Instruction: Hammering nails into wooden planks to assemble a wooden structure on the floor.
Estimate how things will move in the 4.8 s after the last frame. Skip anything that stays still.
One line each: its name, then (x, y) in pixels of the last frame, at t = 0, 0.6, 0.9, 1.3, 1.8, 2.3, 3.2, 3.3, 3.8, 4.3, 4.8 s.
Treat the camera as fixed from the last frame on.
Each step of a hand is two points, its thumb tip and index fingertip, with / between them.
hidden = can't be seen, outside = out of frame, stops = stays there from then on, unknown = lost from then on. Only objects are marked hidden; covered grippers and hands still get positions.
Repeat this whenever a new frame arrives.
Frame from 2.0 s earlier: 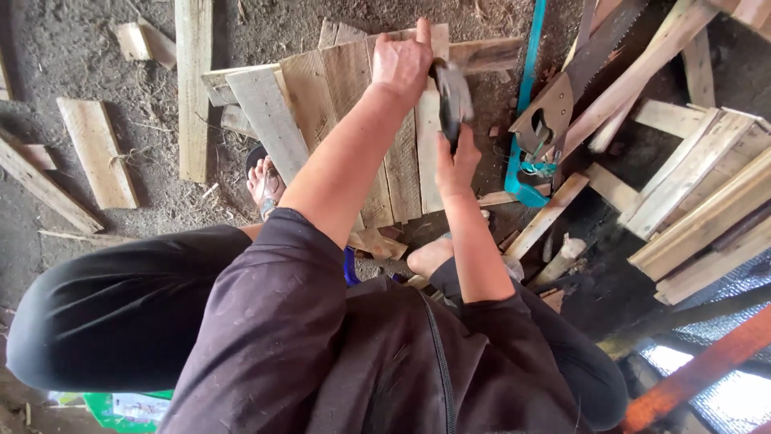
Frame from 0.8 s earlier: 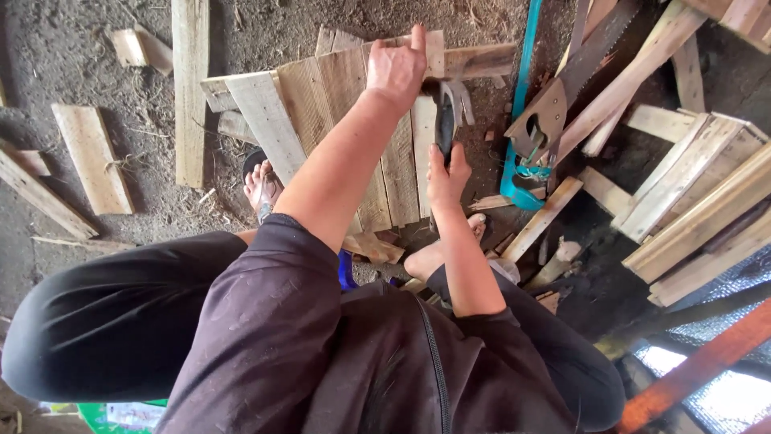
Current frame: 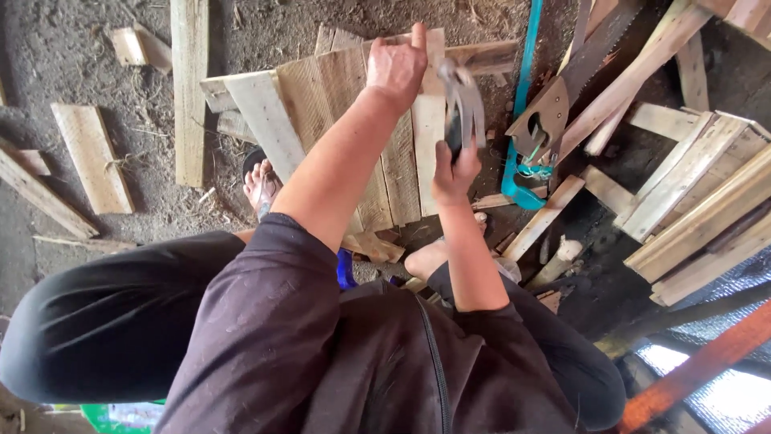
claw hammer with black handle: (458, 125) (457, 105) (451, 105) (458, 106) (472, 122) (475, 121) (455, 117) (457, 108) (475, 106) (472, 135) (482, 120)
left hand: (409, 68)/(413, 15) (411, 67)/(414, 18) (407, 61)/(414, 25) (407, 64)/(414, 21) (412, 75)/(414, 21) (409, 71)/(415, 14) (408, 66)/(417, 18) (411, 65)/(416, 20) (407, 63)/(416, 27) (403, 69)/(420, 24) (413, 76)/(414, 38)
right hand: (444, 141)/(452, 137) (445, 130)/(452, 125) (442, 127)/(454, 119) (445, 128)/(453, 127) (452, 138)/(466, 123) (457, 131)/(468, 112) (447, 137)/(462, 122) (447, 129)/(456, 128) (462, 126)/(469, 127) (476, 136)/(483, 119) (481, 110)/(497, 107)

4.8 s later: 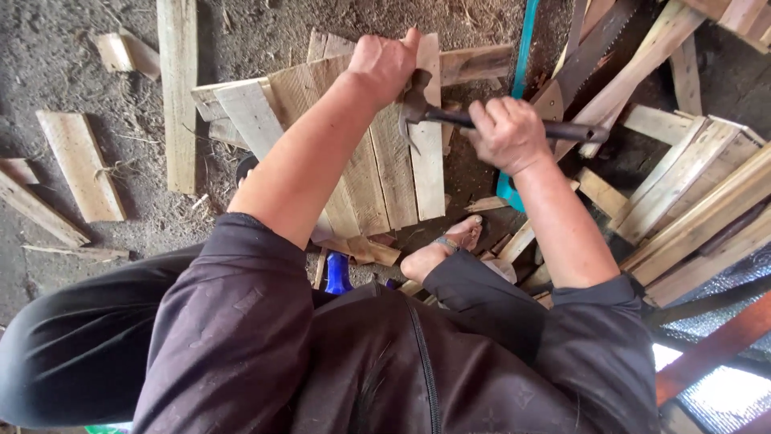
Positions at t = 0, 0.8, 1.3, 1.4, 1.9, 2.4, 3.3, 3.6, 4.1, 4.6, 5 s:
claw hammer with black handle: (467, 121) (467, 139) (443, 114) (449, 105) (458, 126) (463, 116) (465, 92) (492, 108) (482, 126) (494, 116) (494, 116)
wooden plank panel with crossbar: (342, 140) (340, 142) (339, 140) (339, 143) (341, 145) (336, 140) (346, 138) (352, 137) (367, 126) (383, 128) (381, 127)
small wooden offcut: (448, 135) (448, 135) (448, 135) (448, 135) (448, 135) (448, 135) (448, 135) (448, 135) (448, 135) (448, 135) (431, 91)
left hand: (397, 79)/(395, 40) (387, 74)/(396, 37) (387, 76)/(392, 39) (387, 73)/(390, 41) (385, 75)/(390, 33) (379, 66)/(390, 30) (386, 71)/(400, 15) (388, 75)/(395, 11) (390, 74)/(401, 8) (386, 67)/(398, 3) (377, 63)/outside
right hand: (465, 111)/(482, 107) (447, 155)/(464, 134) (438, 141)/(448, 134) (438, 132)/(450, 125) (441, 142)/(455, 119) (450, 138)/(457, 126) (458, 119)/(465, 120) (484, 126)/(492, 131) (481, 135)/(493, 135) (466, 113)/(472, 85) (421, 98)/(444, 96)

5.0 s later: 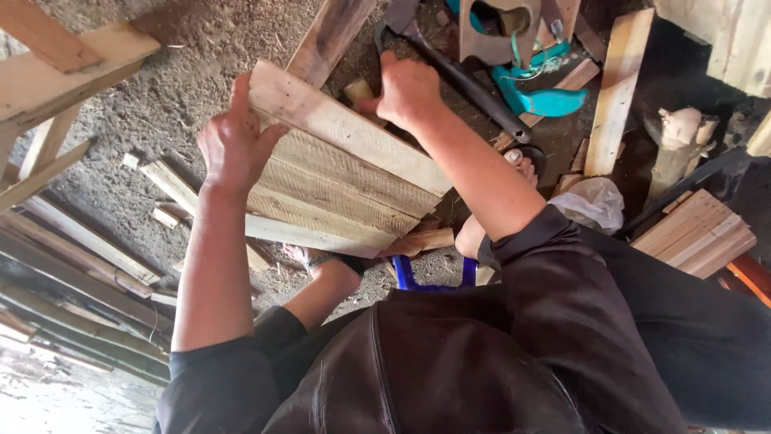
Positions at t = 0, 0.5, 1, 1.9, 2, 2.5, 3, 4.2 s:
wooden plank panel with crossbar: (328, 174) (330, 170) (331, 170) (316, 154) (319, 153) (340, 153) (352, 156) (348, 174)
small wooden offcut: (360, 95) (420, 100) (479, 104) stops
left hand: (285, 124)/(245, 70) (284, 125)/(239, 67) (286, 126)/(242, 71) (201, 206)/(212, 209) (235, 211)/(254, 213) (279, 195)/(288, 195) (285, 200)/(290, 193) (273, 208)/(276, 205)
right hand: (367, 100)/(394, 72) (446, 94)/(450, 98) (356, 96)/(357, 98) (409, 82)/(409, 82) (408, 82)/(405, 80) (420, 85)/(418, 86) (433, 85)/(432, 83) (454, 101)/(450, 102)

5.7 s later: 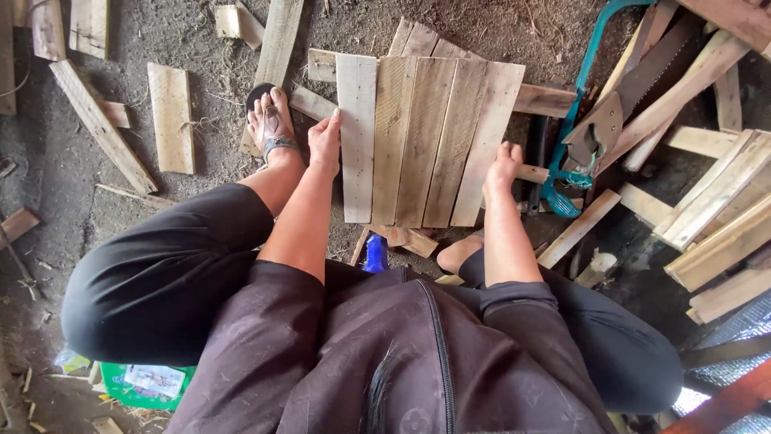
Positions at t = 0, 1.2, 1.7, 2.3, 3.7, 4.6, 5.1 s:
claw hammer with black handle: (538, 145) hidden hidden hidden hidden (516, 123) (537, 138)
wooden plank panel with crossbar: (422, 140) (453, 130) (462, 130) (460, 138) (446, 110) stops
left hand: (339, 109)/(345, 123) (373, 94)/(372, 119) (381, 100)/(381, 125) (382, 102)/(382, 127) (431, 116)/(435, 105) (434, 18)/(430, 26) (433, 37)/(427, 42)
right hand: (507, 141)/(505, 143) (550, 134)/(543, 141) (555, 128)/(550, 134) (553, 136)/(550, 142) (465, 105)/(452, 103) (521, 165)/(522, 159) (544, 164)/(558, 155)

